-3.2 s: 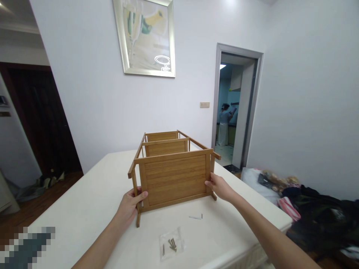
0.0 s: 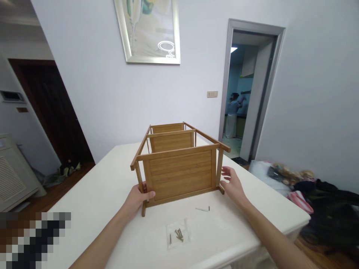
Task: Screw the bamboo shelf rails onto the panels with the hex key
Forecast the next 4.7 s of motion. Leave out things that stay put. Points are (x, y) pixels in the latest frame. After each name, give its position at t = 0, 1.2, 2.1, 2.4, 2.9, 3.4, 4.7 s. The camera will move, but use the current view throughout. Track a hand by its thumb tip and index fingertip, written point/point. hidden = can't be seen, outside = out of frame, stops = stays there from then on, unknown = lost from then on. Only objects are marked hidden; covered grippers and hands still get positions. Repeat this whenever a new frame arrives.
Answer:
metal screw: hidden (175, 234) (221, 158) (223, 158) (227, 155) (228, 146) (232, 148)
left hand: (156, 193)/(156, 183) (157, 193)/(156, 184) (153, 183)/(148, 172) unknown
right hand: (222, 181)/(221, 171) (183, 233)/(178, 235) (224, 158)/(222, 159) (227, 158)/(223, 159) (235, 154)/(231, 157) (233, 145)/(231, 146) (235, 147)/(232, 147)

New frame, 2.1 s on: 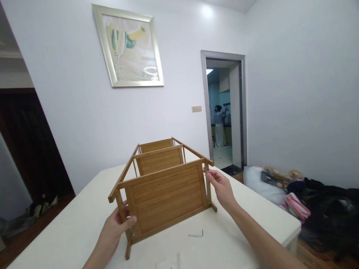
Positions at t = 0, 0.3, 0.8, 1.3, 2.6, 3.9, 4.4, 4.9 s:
bamboo shelf panel: (165, 200) (169, 200) (164, 195) (164, 200) (163, 198) (162, 197) (161, 193) (161, 193)
metal screw: (205, 172) (207, 173) (211, 168) (210, 159) (214, 160) (210, 161) stops
right hand: (208, 172)/(206, 173) (210, 172)/(208, 173) (217, 166)/(215, 169) (214, 158)/(213, 158) (216, 159)/(214, 160) (213, 159)/(211, 159) (214, 159)/(210, 162) (214, 159)/(210, 165)

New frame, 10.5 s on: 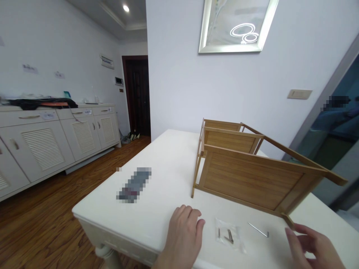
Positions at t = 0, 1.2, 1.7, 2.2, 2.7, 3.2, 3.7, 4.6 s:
bamboo shelf panel: (255, 182) (255, 182) (255, 182) (255, 182) (253, 181) (255, 179) (260, 182) (270, 182)
metal screw: hidden hidden hidden (225, 216) (200, 177) (200, 152) (203, 153) (205, 151)
left hand: (197, 216)/(200, 217) (226, 230)/(230, 234) (228, 227)/(233, 232) (224, 217)/(226, 218) (205, 177)/(205, 181) (196, 148)/(198, 151) (203, 150)/(201, 154) (206, 147)/(202, 152)

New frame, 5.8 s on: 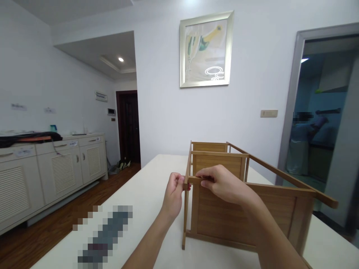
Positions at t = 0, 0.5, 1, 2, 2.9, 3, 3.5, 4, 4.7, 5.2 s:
bamboo shelf panel: (242, 218) (240, 212) (241, 210) (241, 215) (240, 216) (241, 216) (241, 217) (239, 219) (242, 218) (242, 216)
left hand: (183, 174)/(183, 180) (182, 174)/(183, 180) (182, 174)/(184, 180) (184, 175)/(184, 182) (181, 178)/(183, 178) (182, 179)/(184, 178) (183, 178)/(179, 172) (183, 181)/(181, 177) stops

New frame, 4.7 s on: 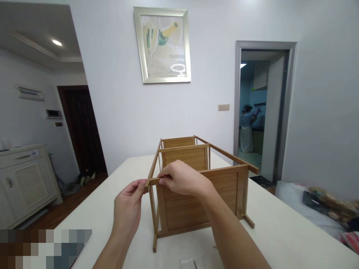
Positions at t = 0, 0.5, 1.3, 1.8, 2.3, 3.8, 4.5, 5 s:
bamboo shelf panel: (202, 200) (201, 199) (202, 199) (202, 203) (199, 200) (209, 193) (201, 197) (202, 197)
metal screw: hidden hidden hidden hidden outside (195, 266) (161, 236) (153, 235)
left hand: (146, 180)/(146, 180) (142, 180)/(144, 178) (144, 178)/(148, 178) (147, 178)/(149, 179) (144, 177)/(148, 178) (167, 231)/(165, 213) (159, 234)/(158, 238) (154, 237)/(155, 242)
right hand: (162, 181)/(158, 183) (162, 179)/(162, 187) (162, 178)/(162, 186) (155, 178)/(148, 181) (156, 181)/(149, 181) (197, 259)/outside (168, 233)/(164, 239) (169, 234)/(168, 235)

